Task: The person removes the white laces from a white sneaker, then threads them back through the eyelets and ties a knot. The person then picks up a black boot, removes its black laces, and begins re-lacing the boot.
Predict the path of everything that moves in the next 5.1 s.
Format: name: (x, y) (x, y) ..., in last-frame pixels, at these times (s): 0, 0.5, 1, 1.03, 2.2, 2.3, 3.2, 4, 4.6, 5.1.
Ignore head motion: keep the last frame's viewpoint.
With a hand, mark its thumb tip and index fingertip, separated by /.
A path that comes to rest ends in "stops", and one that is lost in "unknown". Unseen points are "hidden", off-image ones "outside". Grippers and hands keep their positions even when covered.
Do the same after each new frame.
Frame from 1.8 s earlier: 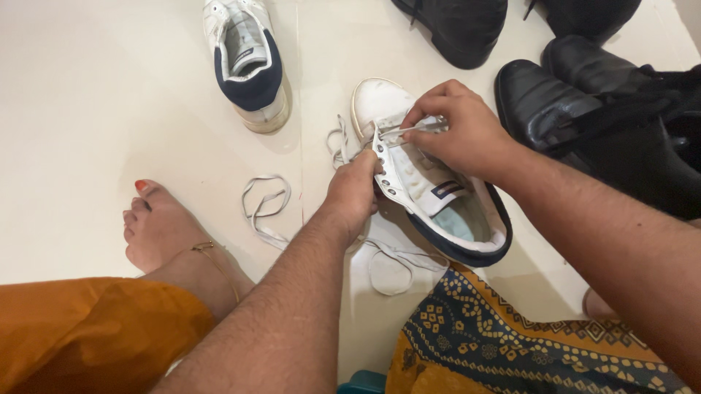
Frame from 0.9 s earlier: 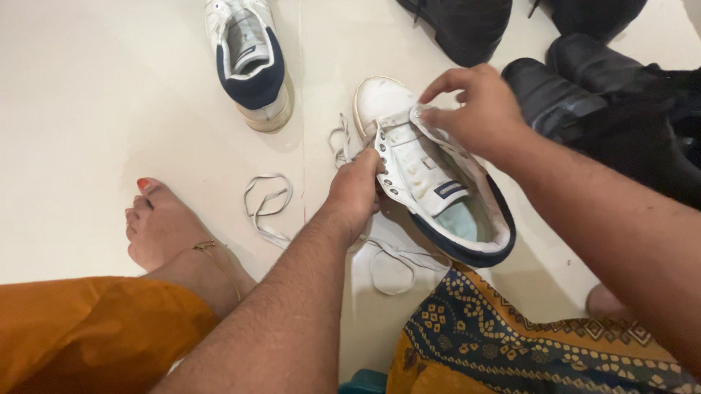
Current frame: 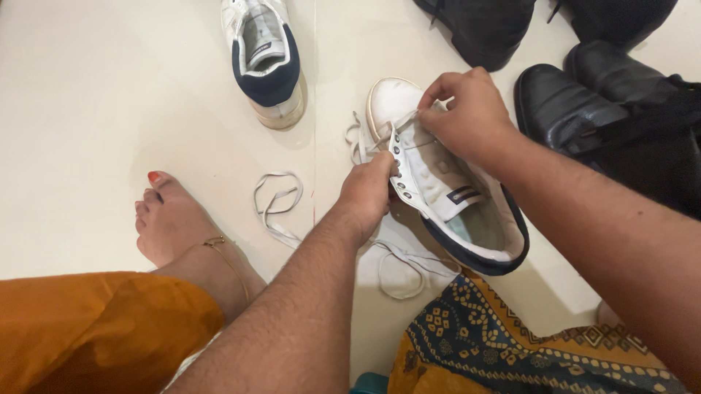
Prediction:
white shoelace: (412, 116) (431, 117) (403, 125) (403, 125) (402, 129) (402, 129) (434, 115) (416, 117) (428, 114) (403, 133)
right hand: (424, 117)/(427, 111) (449, 98)/(450, 98) (417, 127)/(417, 120) (419, 126)/(418, 119) (415, 134)/(414, 125) (414, 135)/(413, 126) (462, 112)/(468, 104) (436, 122)/(439, 112) (445, 117)/(452, 100) (414, 151)/(416, 134)

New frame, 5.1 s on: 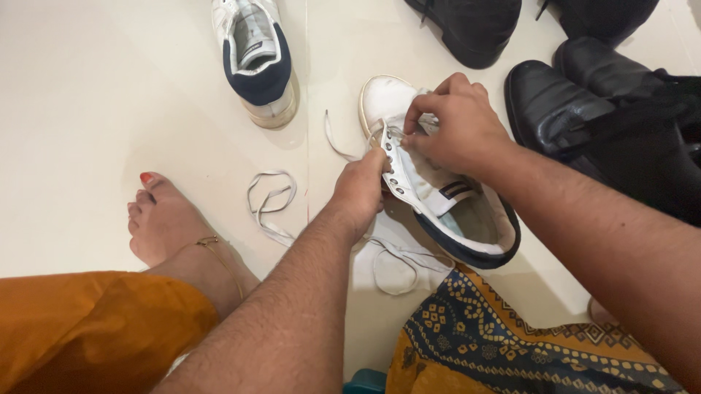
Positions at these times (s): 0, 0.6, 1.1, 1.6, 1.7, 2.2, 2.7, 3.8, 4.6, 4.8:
white shoelace: (395, 130) (419, 110) (416, 112) (405, 117) (411, 113) (440, 102) (401, 123) (426, 116) (430, 103) (430, 103)
left hand: (383, 156)/(397, 179) (384, 157)/(396, 180) (382, 155)/(395, 181) (383, 156)/(395, 180) (384, 157)/(396, 181) (383, 156)/(395, 181) (383, 155)/(395, 179) (383, 153)/(399, 180) (416, 103)/(419, 139) (423, 116)/(419, 142)
right hand: (407, 147)/(409, 130) (442, 104)/(451, 95) (434, 114)/(441, 94) (418, 121)/(420, 114) (424, 114)/(431, 108) (455, 104)/(462, 87) (409, 129)/(408, 120) (436, 129)/(444, 121) (428, 120)/(434, 126) (427, 125)/(429, 130)

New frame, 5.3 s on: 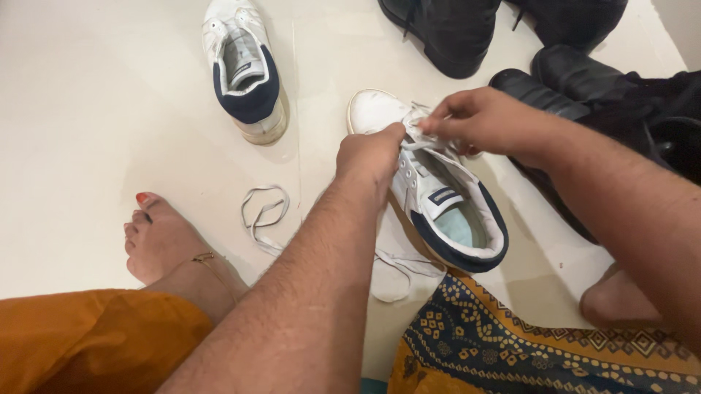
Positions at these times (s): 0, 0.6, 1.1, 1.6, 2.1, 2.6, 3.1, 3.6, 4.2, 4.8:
white shoelace: (424, 137) (420, 124) (441, 115) (433, 118) (431, 117) (441, 119) (428, 119) (451, 115) (438, 117) (437, 118)
left hand: (402, 129)/(394, 148) (413, 138)/(378, 144) (414, 152)/(382, 153) stops
right hand: (426, 132)/(434, 137) (427, 130)/(434, 121) (461, 115)/(469, 111) (422, 129)/(428, 114) (441, 113)/(444, 110) (452, 121)/(456, 101) (437, 120)/(441, 114) (470, 112)/(475, 106) (439, 133)/(443, 105) (444, 129)/(442, 113)

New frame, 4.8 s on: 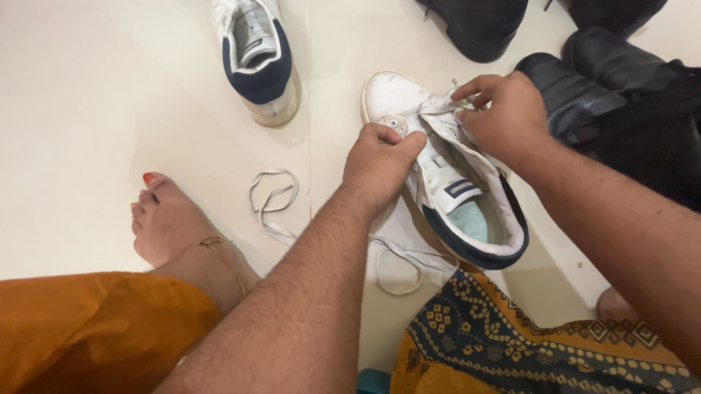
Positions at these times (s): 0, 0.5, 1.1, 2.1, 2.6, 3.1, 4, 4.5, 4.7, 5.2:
white shoelace: (452, 105) (451, 101) (452, 99) (372, 133) (406, 117) (407, 114) (403, 113) (442, 105) (459, 110) (412, 115)
left hand: (423, 140)/(396, 142) (421, 140)/(396, 141) (429, 109)/(417, 115) (348, 131)/(327, 158) (433, 137)/(410, 152) (429, 137)/(408, 154) stops
right hand: (459, 117)/(458, 100) (461, 113)/(469, 109) (441, 68)/(428, 79) (451, 108)/(444, 93) (443, 120)/(449, 113) (456, 113)/(465, 108) (436, 119)/(446, 109) (459, 101)/(468, 101) (469, 103)/(479, 103) (439, 116)/(447, 111)

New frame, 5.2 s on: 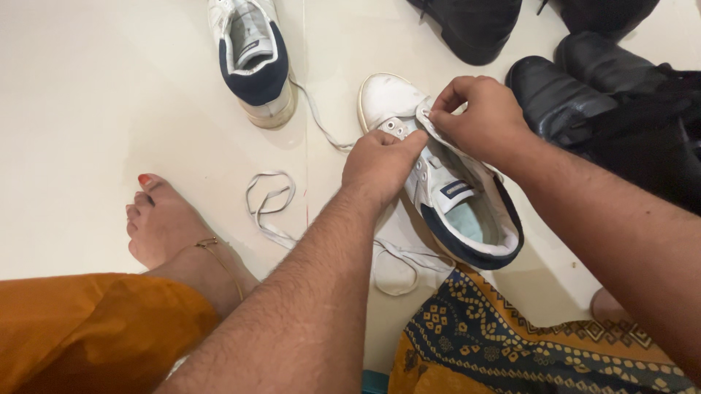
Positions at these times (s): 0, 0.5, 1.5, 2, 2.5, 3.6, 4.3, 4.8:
white shoelace: (407, 117) (440, 102) (433, 107) (452, 104) (429, 106) (433, 107) (451, 105) (452, 105)
right hand: (434, 118)/(442, 113) (467, 87)/(464, 90) (452, 112)/(457, 110) (469, 115)/(480, 100) (432, 118)/(433, 92) (443, 121)/(448, 104) (464, 105)/(470, 100) (454, 113)/(460, 93)

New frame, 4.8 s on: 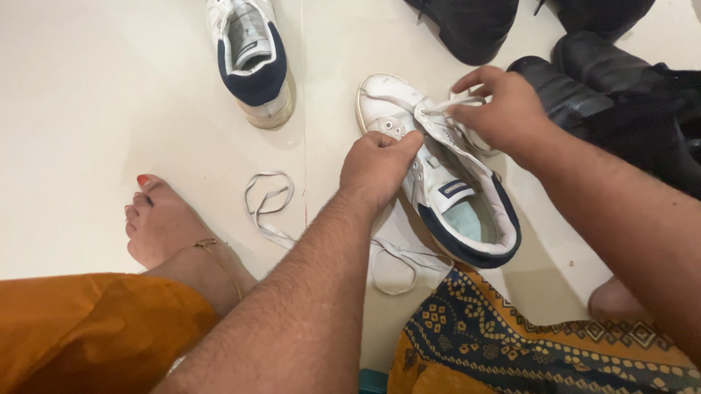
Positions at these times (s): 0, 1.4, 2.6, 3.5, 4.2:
white shoelace: (449, 105) (464, 106) (455, 111) (433, 111) (429, 75)
left hand: (420, 137)/(401, 157) (419, 137)/(401, 157) (420, 138)/(400, 156) (419, 138)/(400, 158) (455, 103)/(427, 89)
right hand: (451, 113)/(457, 93) (460, 119)/(468, 111) (455, 110)/(460, 105) (440, 117)/(446, 111) (443, 24)/(437, 29)

